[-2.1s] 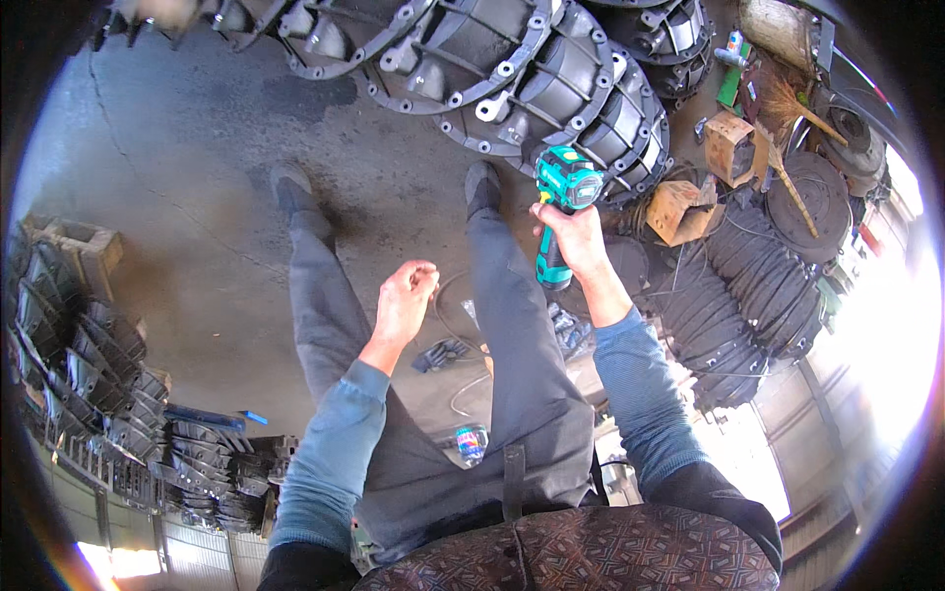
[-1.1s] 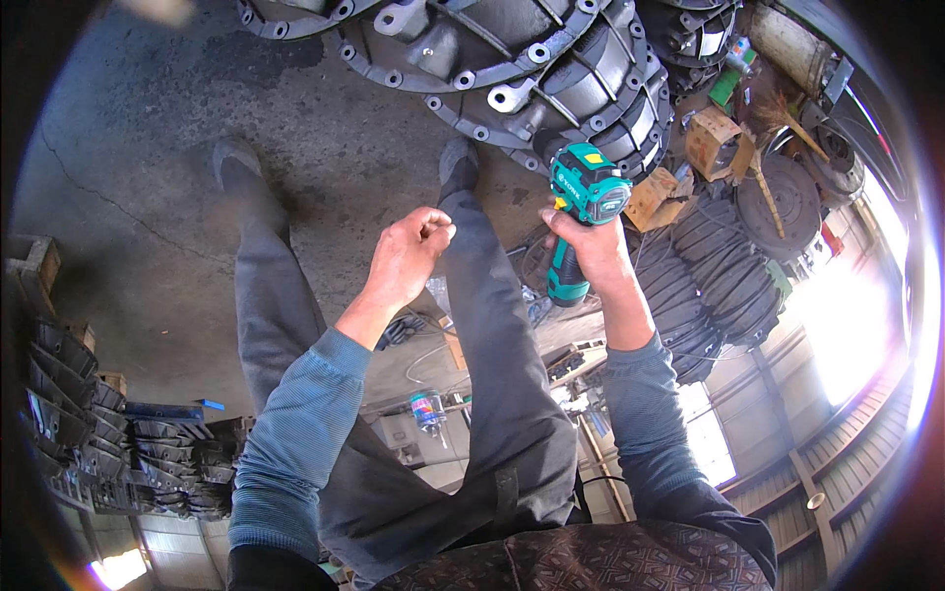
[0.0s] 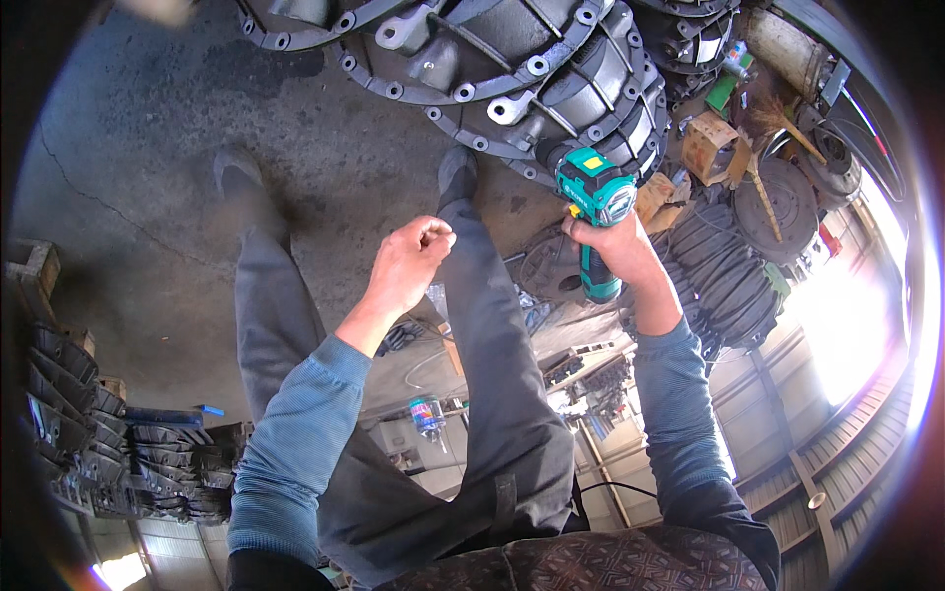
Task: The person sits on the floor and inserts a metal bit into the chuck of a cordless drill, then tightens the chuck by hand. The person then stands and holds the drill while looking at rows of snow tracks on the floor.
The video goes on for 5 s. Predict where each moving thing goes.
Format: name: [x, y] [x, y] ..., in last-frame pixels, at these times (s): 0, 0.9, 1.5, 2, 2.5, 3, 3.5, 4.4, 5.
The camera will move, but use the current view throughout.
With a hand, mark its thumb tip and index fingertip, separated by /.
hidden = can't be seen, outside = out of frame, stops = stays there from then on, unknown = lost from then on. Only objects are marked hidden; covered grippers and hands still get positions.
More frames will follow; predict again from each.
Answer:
teal cordless drill with metal bit: [594, 201] [621, 218] [558, 403] [603, 543] [620, 590] outside outside outside outside
left hand: [447, 239]/[446, 235] [453, 238]/[451, 234] [526, 403]/[512, 294] outside/[548, 558] outside outside outside outside outside
right hand: [569, 227]/[569, 211] [603, 251]/[595, 224] [536, 448]/[493, 394] [567, 559]/[539, 521] outside/[563, 568] outside/[564, 578] outside outside/[551, 583] outside/[534, 589]

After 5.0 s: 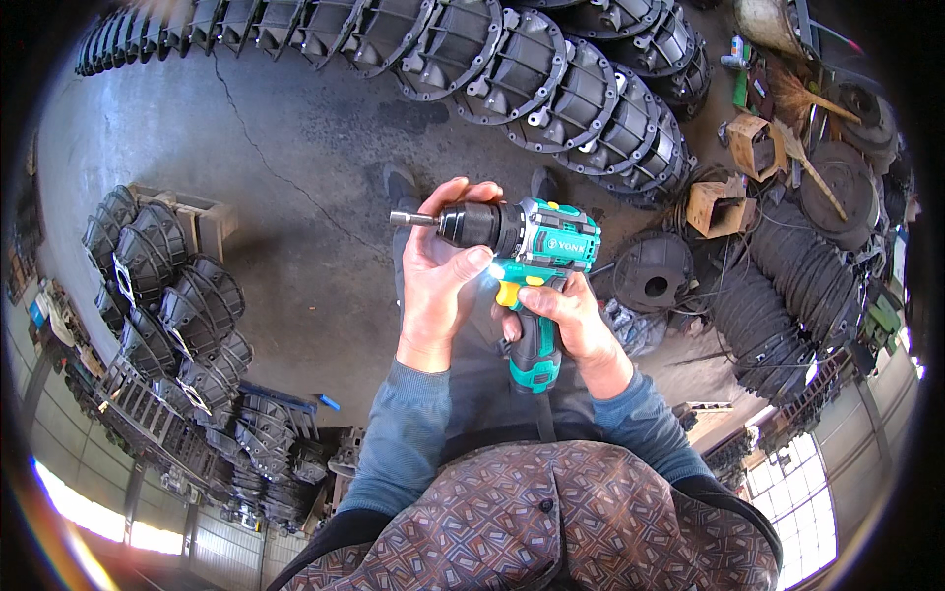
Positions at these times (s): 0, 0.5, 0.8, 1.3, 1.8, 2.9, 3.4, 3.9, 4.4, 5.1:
teal cordless drill with metal bit: [537, 254] [535, 263] [541, 260] [543, 254] [531, 248] [538, 267] [530, 267] [520, 261] [470, 268] [304, 325]
left hand: [491, 259]/[463, 179] [479, 235]/[469, 201] [489, 232]/[472, 194] [499, 243]/[473, 183] [490, 232]/[468, 176] [473, 272]/[484, 209] [463, 262]/[457, 241] [456, 262]/[447, 230] [403, 251]/[388, 235] [240, 290]/[226, 276]
right hand: [523, 291]/[505, 271] [507, 299]/[507, 267] [513, 292]/[512, 260] [530, 289]/[507, 269] [527, 274]/[496, 269] [519, 300]/[513, 276] [511, 299]/[505, 280] [498, 299]/[493, 275] [445, 307]/[440, 280] [292, 361]/[296, 324]

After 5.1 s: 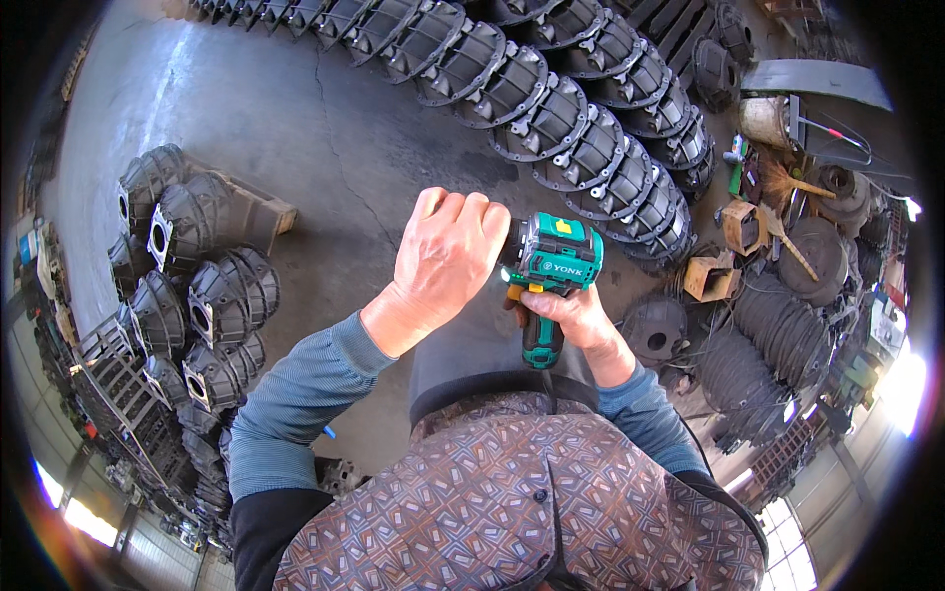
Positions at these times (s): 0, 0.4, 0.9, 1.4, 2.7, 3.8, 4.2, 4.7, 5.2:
teal cordless drill with metal bit: [552, 266] [536, 263] [536, 261] [536, 269] [528, 280] [530, 293] [536, 276] [533, 269] [530, 267]
left hand: [486, 236]/[491, 219] [476, 236]/[479, 226] [468, 249]/[473, 237] [467, 264]/[472, 250] [475, 322]/[474, 289] [498, 329]/[474, 283] [503, 317]/[477, 253] [503, 306]/[470, 248] [499, 302]/[470, 244]
right hand: [524, 295]/[518, 274] [508, 302]/[501, 276] [512, 304]/[500, 283] [516, 315]/[502, 297] [516, 322]/[503, 307] [530, 340]/[507, 316] [530, 322]/[511, 302] [527, 313]/[503, 292] [527, 310]/[503, 291]

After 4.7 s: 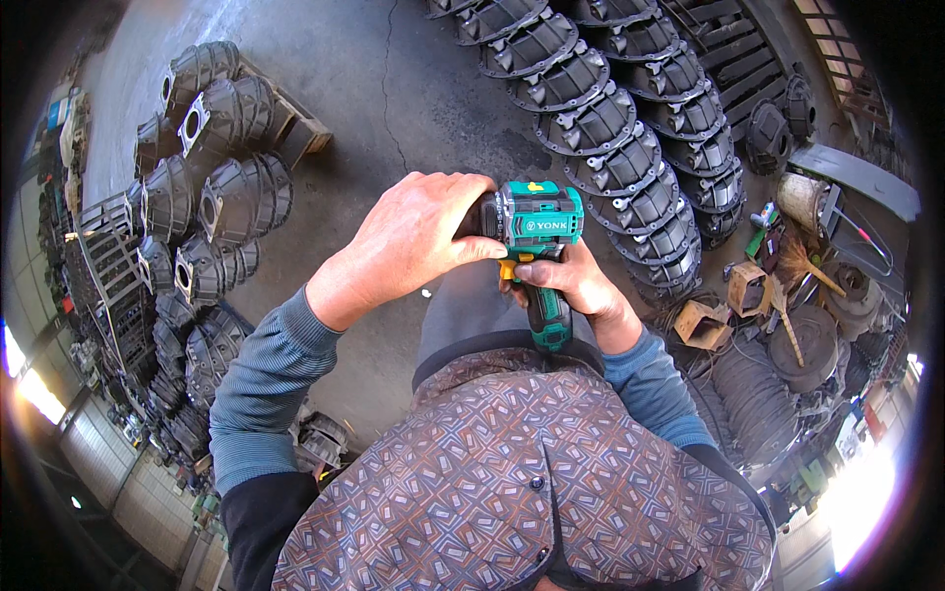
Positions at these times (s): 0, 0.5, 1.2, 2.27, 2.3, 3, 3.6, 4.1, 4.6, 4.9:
teal cordless drill with metal bit: [536, 232] [534, 229] [535, 227] [544, 181] [541, 177] [508, 172] [537, 238] [544, 290] [549, 307] [544, 294]
left hand: [499, 255]/[485, 195] [496, 250]/[486, 192] [495, 251]/[494, 190] [505, 199]/[536, 150] [498, 195]/[534, 149] [457, 160]/[491, 133] [510, 185]/[553, 174] [484, 269]/[551, 235] [506, 307]/[517, 263] [500, 281]/[483, 246]
right hand: [518, 271]/[502, 247] [520, 268]/[503, 246] [520, 269]/[510, 253] [541, 221]/[542, 196] [537, 219]/[537, 194] [476, 200]/[489, 179] [494, 258]/[509, 224] [494, 309]/[512, 271] [494, 331]/[518, 277] [491, 321]/[506, 276]

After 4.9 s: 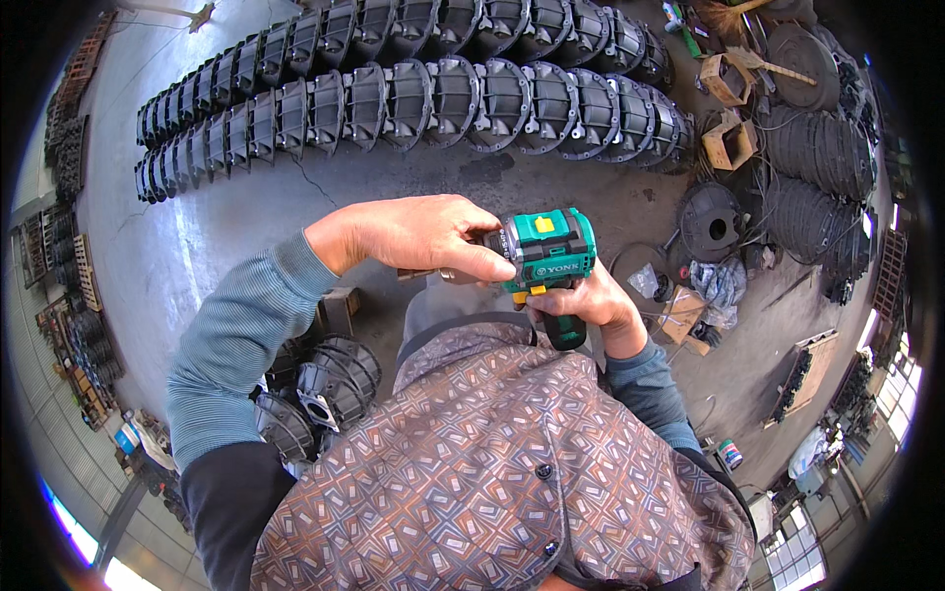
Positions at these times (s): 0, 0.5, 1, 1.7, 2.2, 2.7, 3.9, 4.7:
left hand: [501, 280]/[482, 268] [497, 259]/[483, 204] [491, 254]/[488, 239] [488, 261]/[485, 203] [490, 259]/[485, 205] [489, 262]/[492, 219] [492, 265]/[491, 222] [483, 287]/[490, 234]
right hand: [533, 307]/[517, 270] [519, 282]/[510, 257] [517, 297]/[505, 269] [516, 281]/[507, 255] [516, 281]/[505, 260] [512, 284]/[504, 263] [513, 291]/[505, 267] [514, 304]/[505, 269]

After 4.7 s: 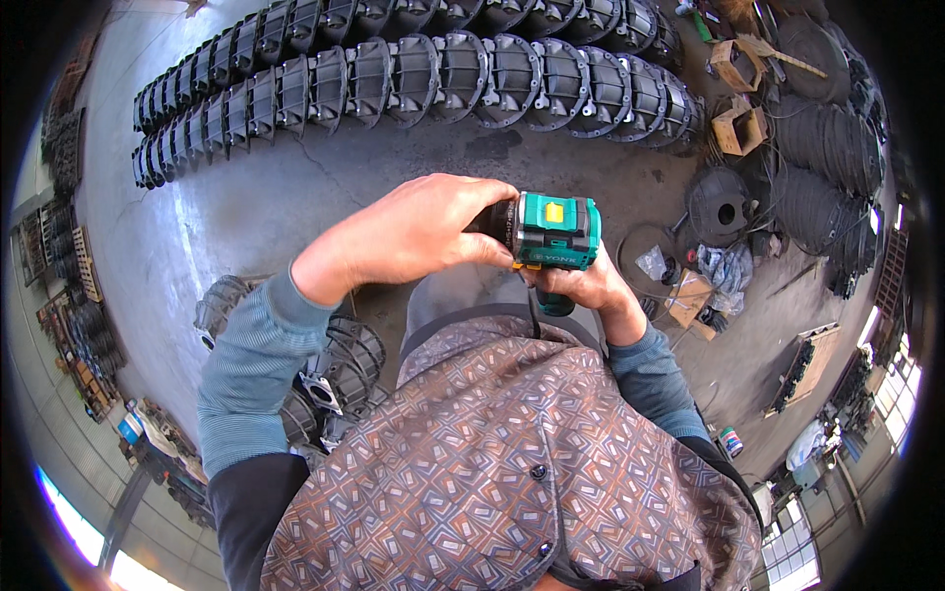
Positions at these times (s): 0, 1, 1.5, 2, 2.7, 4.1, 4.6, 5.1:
teal cordless drill with metal bit: [549, 236] [536, 227] [539, 218] [543, 221] [545, 209] [522, 235] [521, 237] [527, 227]
left hand: [501, 262]/[507, 206] [484, 249]/[492, 194] [490, 242]/[498, 191] [489, 244]/[497, 184] [487, 224]/[494, 159] [479, 253]/[469, 206] [475, 269]/[481, 215] [483, 246]/[480, 189]
right hand: [530, 282]/[521, 244] [520, 272]/[510, 230] [521, 261]/[512, 224] [521, 265]/[512, 226] [518, 247]/[507, 228] [512, 278]/[498, 250] [509, 279]/[499, 254] [509, 265]/[499, 244]

